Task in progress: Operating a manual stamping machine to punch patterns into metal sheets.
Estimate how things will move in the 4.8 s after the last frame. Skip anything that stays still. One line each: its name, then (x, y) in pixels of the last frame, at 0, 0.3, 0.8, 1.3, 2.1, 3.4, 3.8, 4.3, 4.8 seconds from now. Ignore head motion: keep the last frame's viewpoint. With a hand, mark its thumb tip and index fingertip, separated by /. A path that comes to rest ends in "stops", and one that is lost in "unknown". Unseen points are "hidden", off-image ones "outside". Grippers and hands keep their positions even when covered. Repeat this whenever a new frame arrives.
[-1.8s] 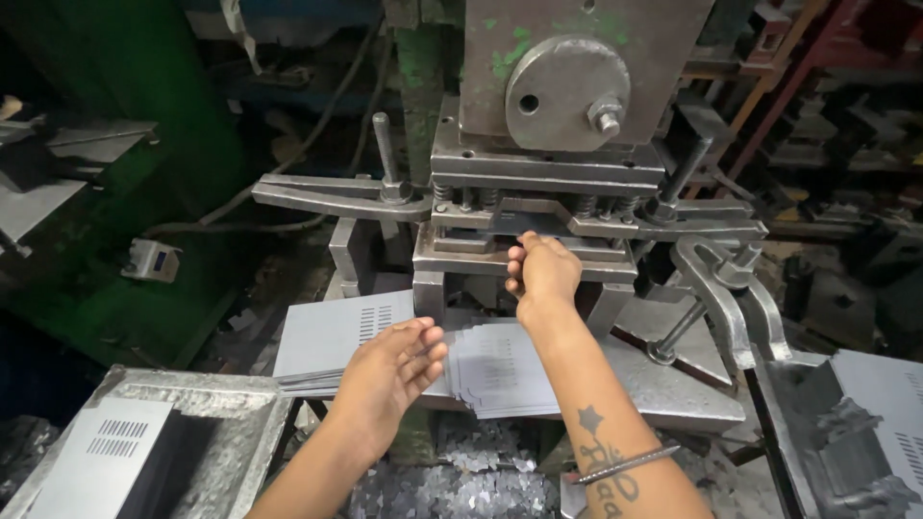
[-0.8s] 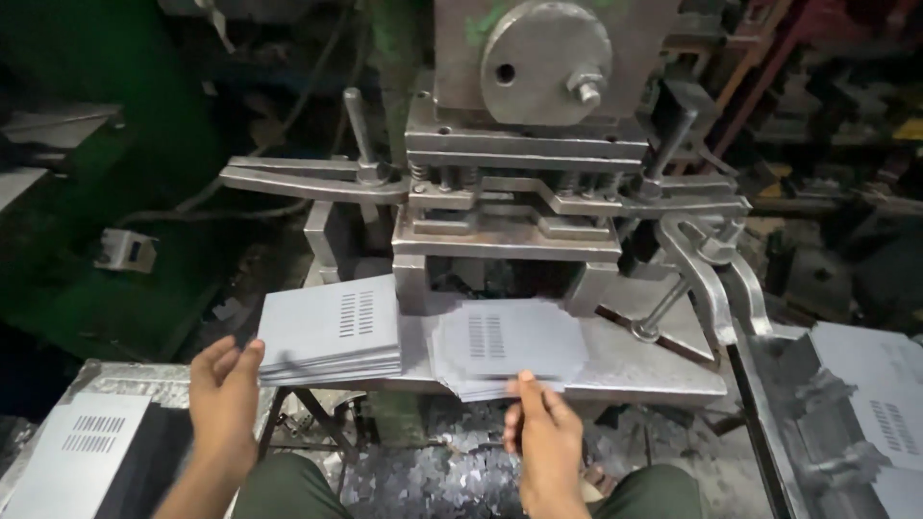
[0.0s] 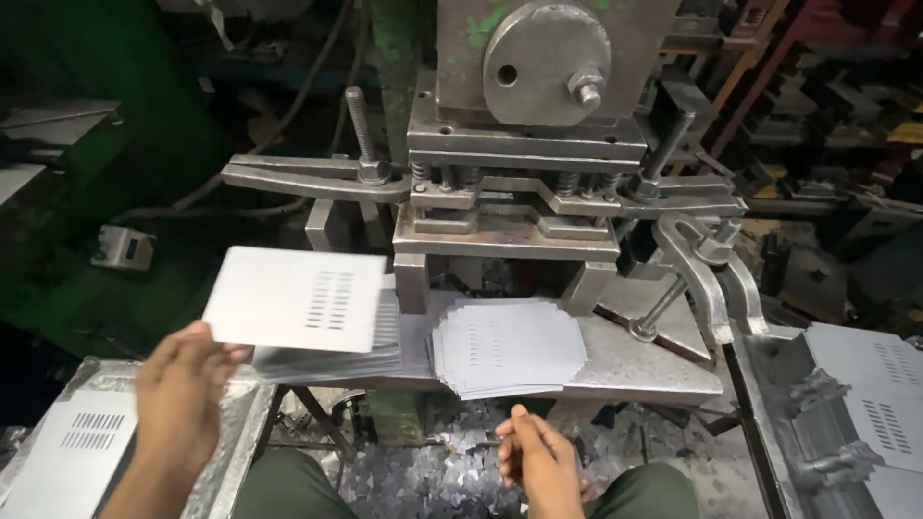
gray slotted metal sheet: (297, 298) (486, 280) (520, 210) (519, 205) (514, 195) (521, 205) stops
left hand: (209, 342)/(212, 322) (395, 304)/(405, 297) (430, 279)/(442, 284) (428, 306)/(446, 301) (400, 306)/(416, 299) (432, 313)/(452, 309) (393, 340)/(413, 337) (415, 345)/(434, 340) (407, 342)/(426, 338)
right hand: (520, 412)/(499, 436) (491, 362)/(483, 331) (515, 217)/(502, 225) (524, 213)/(513, 217) (521, 209)/(512, 209) (511, 213)/(503, 214) (518, 214)/(511, 215) stops

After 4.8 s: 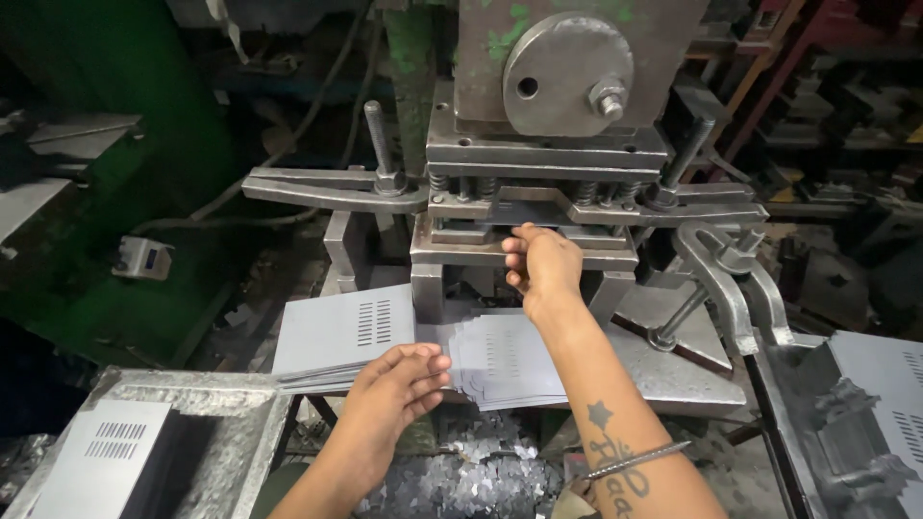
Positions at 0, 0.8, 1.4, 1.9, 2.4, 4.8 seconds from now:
gray slotted metal sheet: (529, 215) (541, 269) (520, 364) stops
gray slotted metal sheet: (345, 329) (345, 329) (345, 329) (337, 345) (335, 355) (320, 297)
left hand: (421, 356)/(440, 352) (307, 346)/(316, 335) (262, 364)/(272, 373) (273, 386)/(272, 387) (288, 393)/(299, 397) (265, 344)/(292, 350)
right hand: (527, 231)/(517, 226) (549, 303)/(540, 310) (542, 402)/(526, 428) outside outside unknown

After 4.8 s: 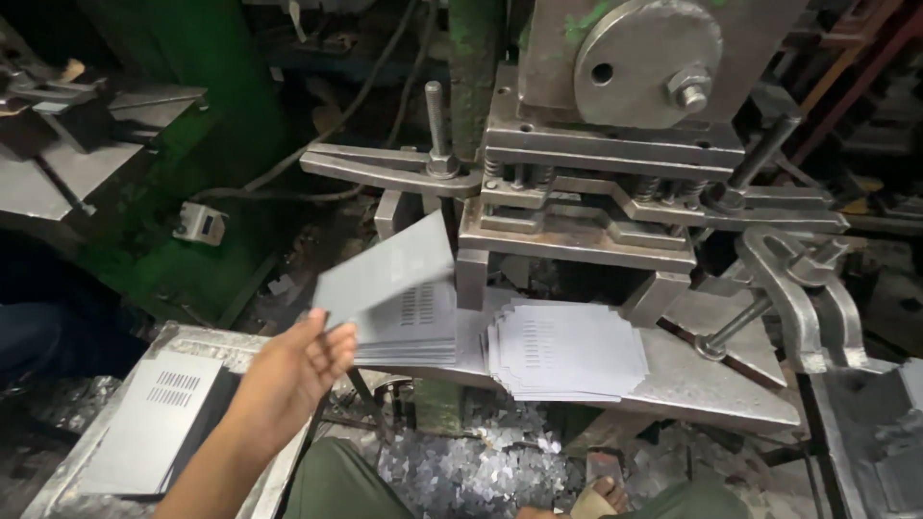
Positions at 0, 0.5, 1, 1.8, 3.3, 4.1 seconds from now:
gray slotted metal sheet: (384, 271) (392, 307) (315, 313) (579, 219) (577, 214) (567, 253)
left hand: (317, 317)/(341, 325) (324, 340)/(339, 353) (233, 332)/(249, 335) (490, 297)/(513, 303) unknown

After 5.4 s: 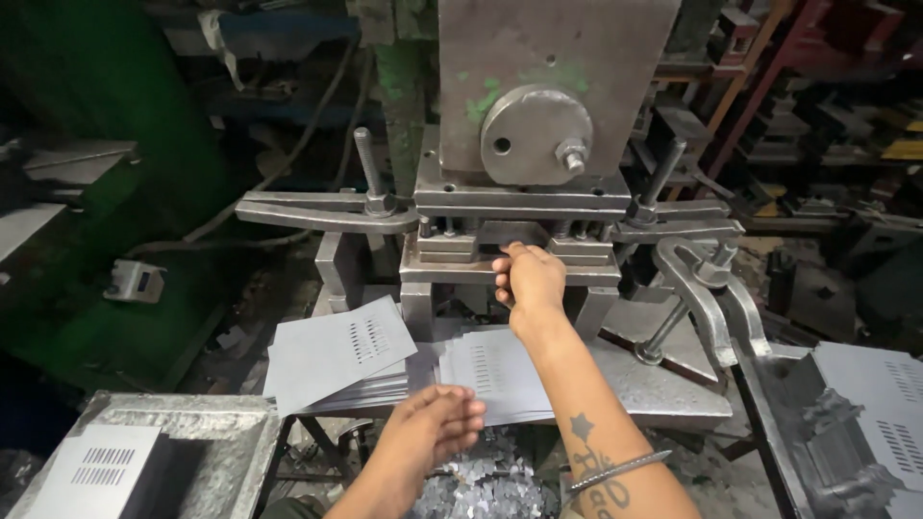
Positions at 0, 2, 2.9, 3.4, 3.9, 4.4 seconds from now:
gray slotted metal sheet: (513, 238) (466, 379) stops
gray slotted metal sheet: (340, 353) (340, 353) (304, 342) (299, 351) (238, 376) (495, 288)
left hand: (457, 398)/(473, 400) outside (261, 390)/(266, 408) (255, 400)/(276, 409) (204, 434)/(211, 435) (439, 326)/(441, 325)
right hand: (518, 247)/(505, 247) outside unknown

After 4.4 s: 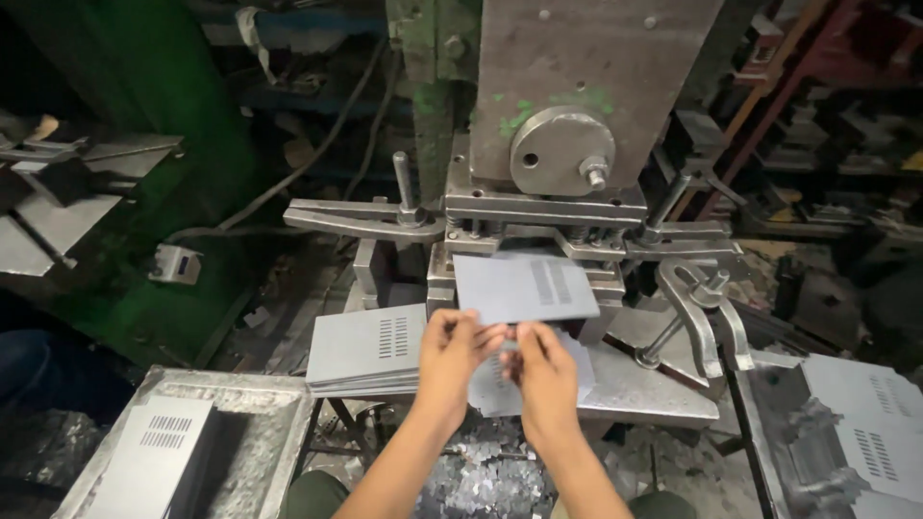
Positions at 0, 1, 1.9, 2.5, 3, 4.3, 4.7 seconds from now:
gray slotted metal sheet: (525, 288) (536, 244) (532, 248) (524, 364) (525, 270) (531, 247) (529, 248)
left hand: (471, 319)/(472, 318) (440, 397)/(453, 393) (431, 398)/(443, 395) (456, 323)/(463, 336) (470, 294)/(476, 301) (305, 370)/(297, 384) (323, 394)/(324, 404)
right hand: (524, 334)/(512, 328) (526, 255)/(518, 257) (525, 258)/(521, 256) (565, 338)/(545, 338) (524, 292)/(512, 293) (530, 262)/(522, 260) (526, 263)/(521, 259)

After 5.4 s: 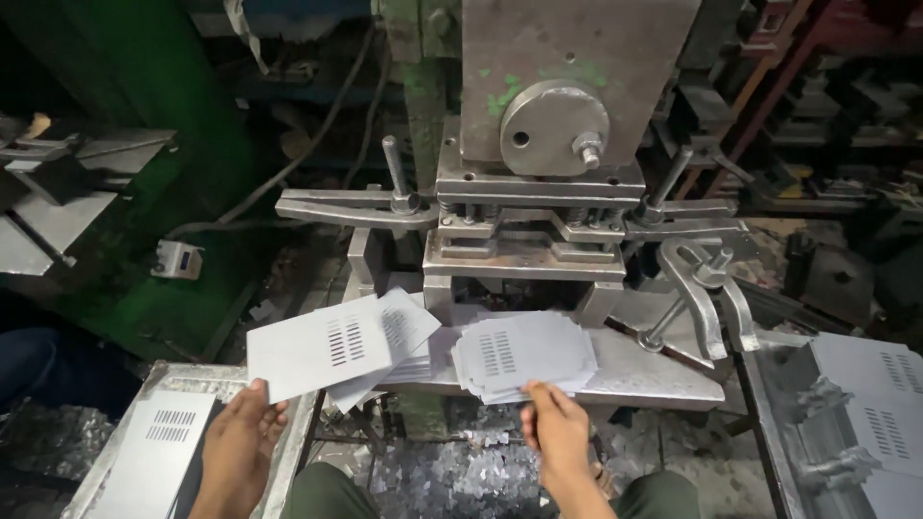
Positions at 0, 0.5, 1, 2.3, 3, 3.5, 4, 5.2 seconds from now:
gray slotted metal sheet: (525, 350) (504, 359) (504, 359) (504, 359) (504, 359) (504, 359) (504, 359) hidden
gray slotted metal sheet: (320, 347) (530, 280) (529, 229) (527, 248) (529, 290) (530, 232) (528, 228) (533, 353)
gray slotted metal sheet: (397, 334) (397, 334) (397, 334) (397, 334) (397, 334) (397, 334) (397, 334) (326, 365)
left hand: (253, 387)/(272, 388) (464, 299)/(476, 297) (415, 355)/(430, 351) (420, 355)/(435, 348) (455, 297)/(462, 294) (454, 341)/(471, 346) (350, 418)/(368, 411) (271, 419)/(271, 404)
right hand: (534, 388)/(521, 388) (527, 323)/(512, 322) (511, 244)/(504, 246) (536, 253)/(534, 256) (544, 341)/(536, 335) (520, 243)/(512, 247) (530, 239)/(523, 243) (543, 401)/(524, 423)

